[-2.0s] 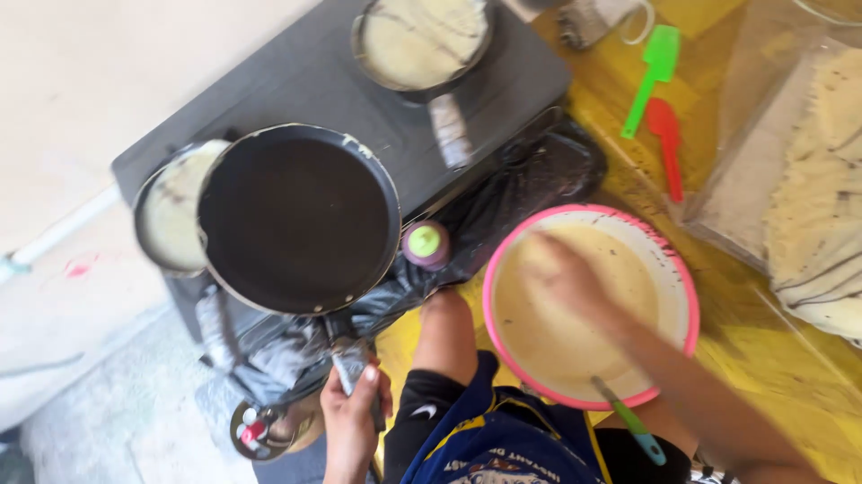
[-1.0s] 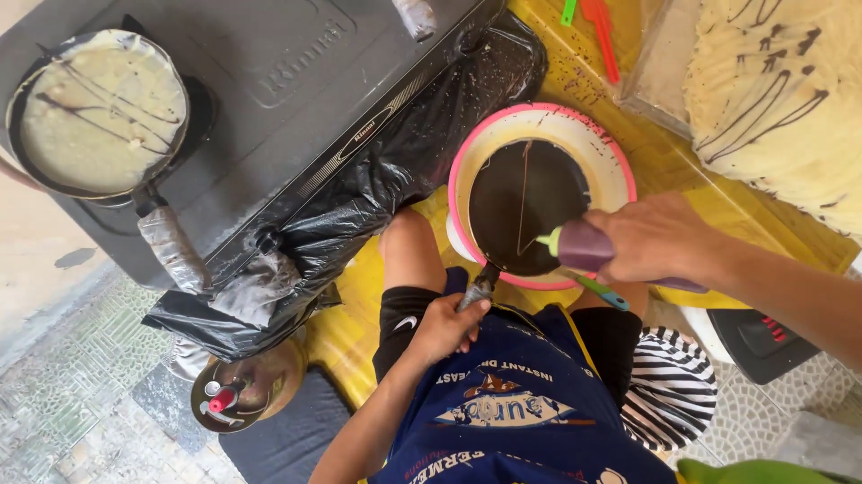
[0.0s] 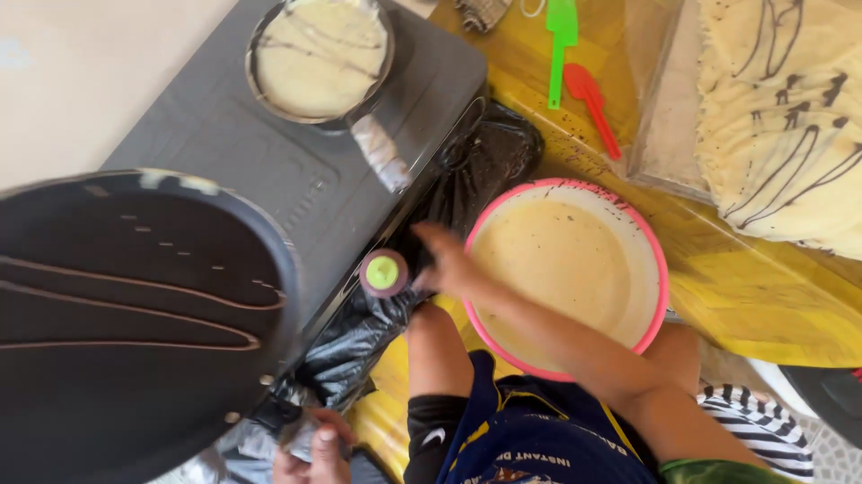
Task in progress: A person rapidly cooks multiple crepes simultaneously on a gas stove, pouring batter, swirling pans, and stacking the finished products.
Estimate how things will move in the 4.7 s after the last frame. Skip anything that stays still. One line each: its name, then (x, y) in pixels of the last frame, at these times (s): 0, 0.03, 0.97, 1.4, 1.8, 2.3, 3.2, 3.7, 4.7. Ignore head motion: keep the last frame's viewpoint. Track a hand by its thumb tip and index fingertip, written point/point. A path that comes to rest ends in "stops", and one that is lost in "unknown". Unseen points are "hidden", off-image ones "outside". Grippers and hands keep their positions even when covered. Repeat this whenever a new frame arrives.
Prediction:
small black frying pan: (128, 329) (145, 318) (776, 425) (860, 460) (517, 274) (491, 286) (571, 265) (549, 254) (616, 293)
red spatula: (591, 108) (591, 108) outside outside (638, 216) (581, 88) stops
ladle with green handle: (644, 376) (644, 376) (644, 376) (644, 376) (644, 376) (614, 356) (691, 325) (691, 280) (691, 289)
left hand: (324, 432)/(318, 421) (334, 427)/(330, 418) (677, 456)/(649, 459) (730, 476)/outside (503, 415)/(501, 425) (478, 406)/(479, 413) (517, 333)/(501, 342) (503, 320)/(506, 344) (567, 312)/(552, 339)
right hand: (427, 270)/(427, 216) (458, 230)/(452, 198) outside outside (659, 271)/(657, 234) (606, 349)/(605, 319) (769, 381)/(765, 347) (769, 349)/(766, 310) (754, 362)/(762, 320)

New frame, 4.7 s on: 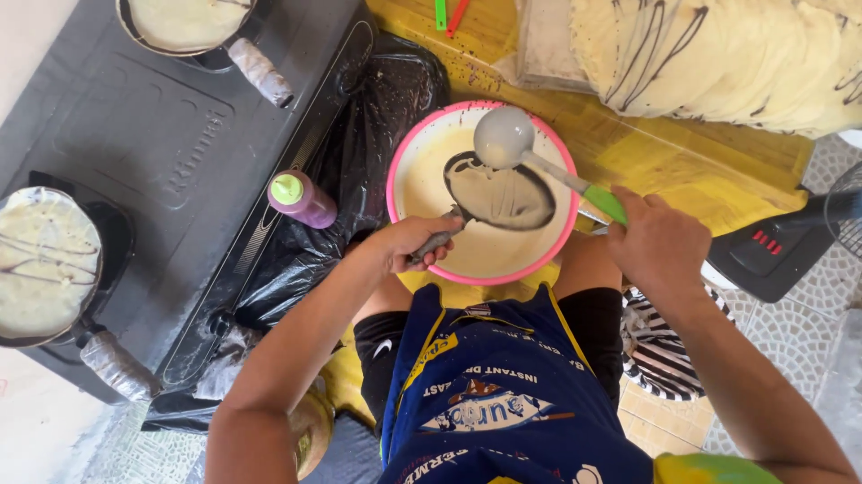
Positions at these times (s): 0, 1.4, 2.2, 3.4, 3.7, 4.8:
small black frying pan: (498, 192) (553, 162) (527, 158) (314, 116) outside (48, 279)
small black frying pan: (40, 266) (40, 266) (40, 266) (40, 266) (40, 266) (457, 121)
ladle with green handle: (555, 171) (631, 137) (667, 186) hidden hidden (545, 269)
crepe with chocolate lines: (40, 265) (40, 265) (40, 265) (40, 265) (40, 265) (452, 118)
left hand: (458, 220)/(449, 249) (494, 279)/(490, 290) (469, 268)/(468, 281) (352, 282)/(354, 288) (143, 446)/(163, 438) (106, 362)/(141, 354)
right hand: (620, 226)/(622, 187) (743, 206)/(732, 172) (760, 258)/(749, 222) (493, 264)/(505, 234) (253, 336)/(240, 321) (555, 235)/(510, 210)

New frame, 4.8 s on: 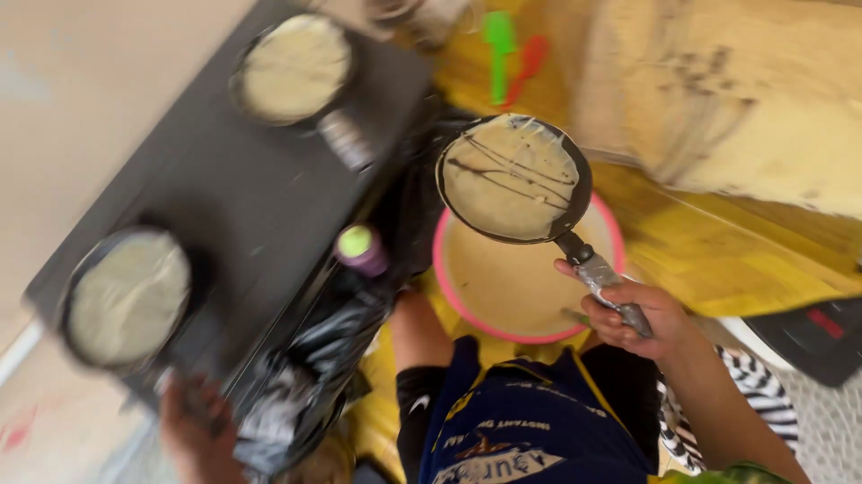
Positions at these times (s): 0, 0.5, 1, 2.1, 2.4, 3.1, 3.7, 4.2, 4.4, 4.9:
small black frying pan: (513, 179) (700, 12) outside (315, 290) (450, 267) (382, 229) (260, 254) (482, 242) (495, 232) (511, 223)
purple squeeze bottle with green cap: (361, 250) (361, 250) (361, 250) (404, 231) (509, 283) (514, 232) (414, 244) (356, 251) stops
ladle with green handle: (576, 319) (576, 319) (576, 319) (576, 319) (576, 319) (576, 319) (585, 292) (591, 271) (634, 266) (587, 249)
crepe with chocolate lines: (512, 177) hidden hidden (628, 30) stops
right hand: (609, 293)/(562, 265) (740, 112)/(764, 63) (742, 75)/(764, 22) (386, 253)/(401, 201) (496, 311)/(493, 255) (484, 252)/(497, 197) (434, 285)/(438, 249) (636, 284)/(638, 286) (693, 286)/(698, 281) (655, 285)/(654, 256)

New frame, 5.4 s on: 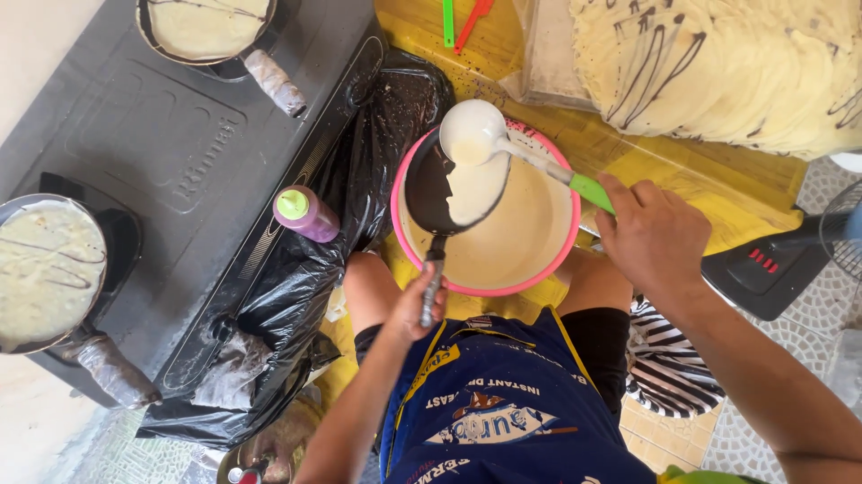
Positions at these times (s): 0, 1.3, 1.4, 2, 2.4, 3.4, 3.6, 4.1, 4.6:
small black frying pan: (455, 181) (528, 190) (535, 183) (472, 175) (484, 177) (447, 185) (427, 204) (229, 5) (212, 10)
small black frying pan: (206, 21) (206, 21) (206, 21) (206, 21) (206, 21) (206, 21) outside outside (556, 32)
ladle with green handle: (536, 161) (598, 161) (592, 154) (584, 199) (546, 253) (552, 269) stops
crepe with chocolate lines: (206, 21) (206, 21) (206, 21) (206, 21) (206, 21) (206, 21) outside outside (555, 28)
left hand: (429, 264)/(444, 282) (500, 297)/(499, 303) (512, 298)/(510, 303) (446, 252)/(430, 261) (424, 249)/(400, 259) (420, 266)/(409, 272) (425, 275)/(417, 287) (288, 84)/(307, 101) (250, 92)/(285, 104)
right hand: (608, 207)/(609, 174) (666, 223)/(671, 188) (657, 217)/(662, 181) (626, 241)/(635, 224) (579, 263)/(574, 270) (352, 124)/(355, 104) (255, 57)/(260, 86) (474, 15)/(450, 29) (622, 137)/(600, 141)

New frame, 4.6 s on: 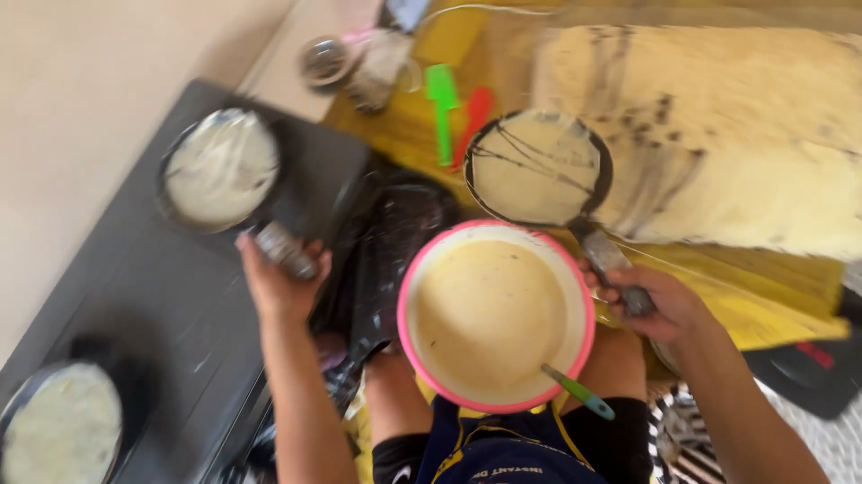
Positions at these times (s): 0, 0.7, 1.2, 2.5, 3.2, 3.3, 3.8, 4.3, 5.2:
small black frying pan: (220, 169) (231, 192) stops
small black frying pan: (537, 169) (670, 54) (533, 55) (537, 42) (576, 39) (524, 34) (22, 295) (317, 340) (432, 297)
purple squeeze bottle with green cap: (331, 352) (331, 352) (331, 352) (331, 352) (331, 352) (331, 352) (331, 352) (407, 308) (555, 318)
crepe with chocolate lines: (535, 168) (542, 137) (546, 115) (542, 116) (631, 83) stops
left hand: (249, 242)/(285, 239) (436, 399)/(444, 429) (505, 320)/(504, 334) (516, 102)/(519, 80) (576, 106)/(566, 86) (556, 138)/(539, 127) (270, 417)/(263, 413) (346, 469)/(347, 482) (419, 430)/(416, 442)
right hand: (614, 271)/(593, 270) (720, 167)/(740, 128) (614, 143)/(619, 111) (553, 96)/(554, 91) (686, 105)/(688, 96) (675, 169)/(667, 166) (386, 334)/(378, 273) (374, 332)/(396, 276) (493, 350)/(524, 289)

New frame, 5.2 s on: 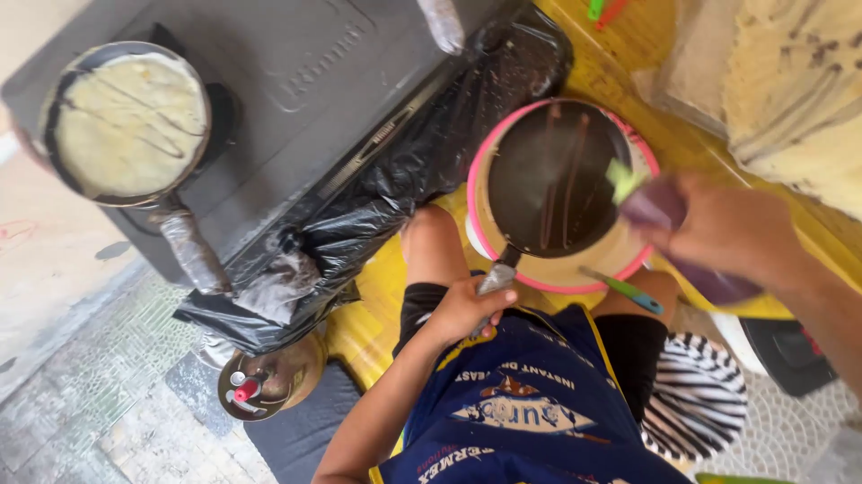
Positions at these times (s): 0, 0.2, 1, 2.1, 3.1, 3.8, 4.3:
small black frying pan: (559, 179) (382, 115) (502, 170) (588, 166) (635, 178) (650, 205) (691, 205)
purple squeeze bottle with green cap: (680, 235) (555, 139) (396, 149) stops
ladle with green handle: (622, 289) (622, 289) (588, 273) (715, 202) (750, 183) (840, 216) outside
left hand: (512, 294)/(499, 305) (437, 285)/(422, 292) (472, 273)/(450, 288) (540, 225)/(525, 245) (578, 222)/(563, 246) (583, 303)/(578, 304) (606, 319)/(595, 317)
right hand: (630, 239)/(668, 197) (523, 166)/(564, 109) (603, 288)/(607, 283) (744, 265)/(749, 234) (768, 260)/(776, 220) (840, 301)/(851, 260) outside

